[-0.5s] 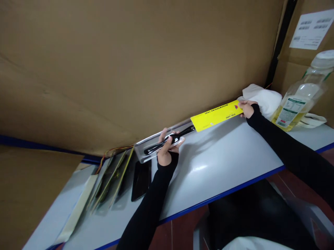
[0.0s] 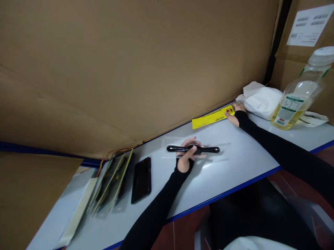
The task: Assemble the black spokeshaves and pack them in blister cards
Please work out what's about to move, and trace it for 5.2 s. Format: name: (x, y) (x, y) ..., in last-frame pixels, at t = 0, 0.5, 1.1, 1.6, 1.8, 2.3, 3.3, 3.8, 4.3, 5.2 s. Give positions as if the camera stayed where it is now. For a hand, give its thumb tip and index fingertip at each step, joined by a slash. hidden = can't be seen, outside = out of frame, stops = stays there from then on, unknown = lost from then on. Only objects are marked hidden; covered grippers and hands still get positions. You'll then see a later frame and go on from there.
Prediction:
yellow backing card: (204, 125) (213, 117) stops
clear plastic blister tray: (196, 152) (192, 150) (196, 161) (166, 143) (166, 139) stops
black spokeshave: (194, 149) (193, 147) (203, 158) (219, 134) (217, 138) (216, 139) (207, 141) (203, 144) (219, 154) (204, 140)
silver thumb screw: hidden hidden hidden hidden hidden hidden (204, 143) (211, 151) (218, 160) hidden
left hand: (193, 146)/(193, 139) (199, 148)/(195, 136) (199, 143)/(201, 145) (161, 137)/(164, 136) (158, 137)/(168, 140) (168, 137)/(178, 137) (202, 147)/(205, 143) (201, 146)/(203, 152) (205, 161)/(211, 161) (204, 149)/(206, 150)

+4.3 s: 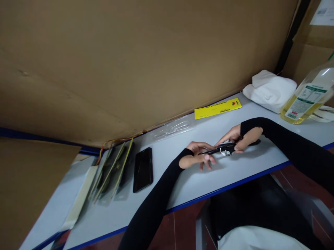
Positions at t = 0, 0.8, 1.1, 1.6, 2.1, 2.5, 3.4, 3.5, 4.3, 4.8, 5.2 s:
black spokeshave: (225, 147) (208, 133) (207, 133) (207, 129) (204, 130) (203, 129) (203, 129) stops
silver thumb screw: (224, 153) hidden hidden hidden hidden hidden hidden (207, 129) (207, 130) (205, 130) (204, 129)
left hand: (211, 154)/(216, 154) (208, 141)/(210, 142) (208, 141)/(210, 141) (205, 139)/(205, 132) (204, 135)/(205, 145) (204, 134)/(204, 147) stops
right hand: (237, 156)/(221, 154) (206, 136)/(215, 137) (205, 136)/(214, 139) (206, 129)/(213, 134) (213, 134)/(207, 133) (215, 138)/(210, 136) (217, 138)/(214, 137) (217, 136)/(214, 135) (216, 138)/(206, 128) (216, 140)/(205, 130) (217, 141)/(211, 137)

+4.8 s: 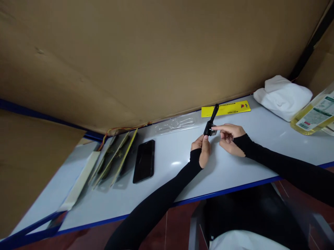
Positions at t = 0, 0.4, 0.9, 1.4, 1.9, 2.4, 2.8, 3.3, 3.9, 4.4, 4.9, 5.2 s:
right hand: (222, 141)/(212, 130) (223, 143)/(217, 138) (220, 143)/(218, 143) (222, 138)/(216, 129) (221, 143)/(214, 141) (223, 141)/(215, 134) (221, 138)/(215, 129) (221, 145)/(218, 146) (218, 140)/(217, 127) (219, 135)/(219, 135) (220, 135)/(224, 135) (218, 135)/(222, 137)

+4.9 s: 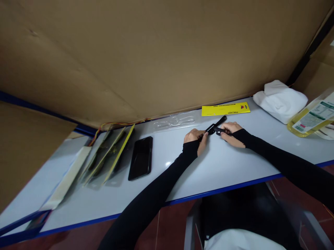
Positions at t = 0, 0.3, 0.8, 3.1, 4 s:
black spokeshave: (211, 129) (209, 130) (211, 129) (216, 137) (216, 137)
small black spokeshave cap: (220, 131) (218, 133) (214, 136) (213, 146) hidden
yellow backing card: (119, 153) (119, 153) (119, 153) (120, 149) (201, 140)
left hand: (206, 133)/(207, 134) (211, 136)/(207, 126) (216, 139)/(216, 133) (136, 125)/(132, 130) (203, 135)/(210, 129)
right hand: (220, 134)/(225, 134) (219, 134)/(223, 137) (215, 135)/(217, 141) (223, 139)/(225, 140) (221, 147)/(212, 142)

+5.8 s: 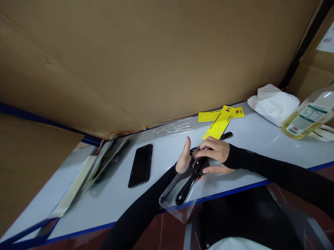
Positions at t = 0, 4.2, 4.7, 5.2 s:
clear plastic blister tray: (189, 181) (171, 134) stops
black spokeshave: (197, 168) (222, 145) (224, 144) (231, 139)
right hand: (202, 175)/(196, 162) (206, 140)/(211, 138) (206, 138)/(213, 138) (215, 131)/(222, 131)

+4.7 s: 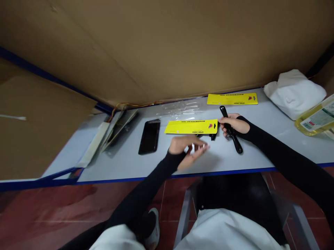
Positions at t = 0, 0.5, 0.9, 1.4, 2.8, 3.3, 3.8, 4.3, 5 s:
clear plastic blister tray: (180, 106) (180, 106) (180, 106) (180, 106) (188, 101) (179, 100) stops
yellow backing card: (191, 127) (191, 127) (193, 129) (201, 122) (235, 102) stops
clear plastic blister tray: (179, 112) (179, 112) (179, 112) (179, 112) (185, 103) (179, 98) (181, 96) (179, 97) (179, 95)
black spokeshave: (231, 130) (239, 126) (238, 128) (239, 128) (224, 145) (223, 146) (224, 145) (226, 141) (232, 140)
right hand: (214, 121)/(221, 122) (224, 115)/(231, 117) (224, 118)/(229, 118) (221, 118)/(228, 118) (214, 152)/(218, 148) (213, 152)/(218, 149) (213, 152)/(219, 149) (214, 147)/(219, 146) (213, 138)/(220, 136)

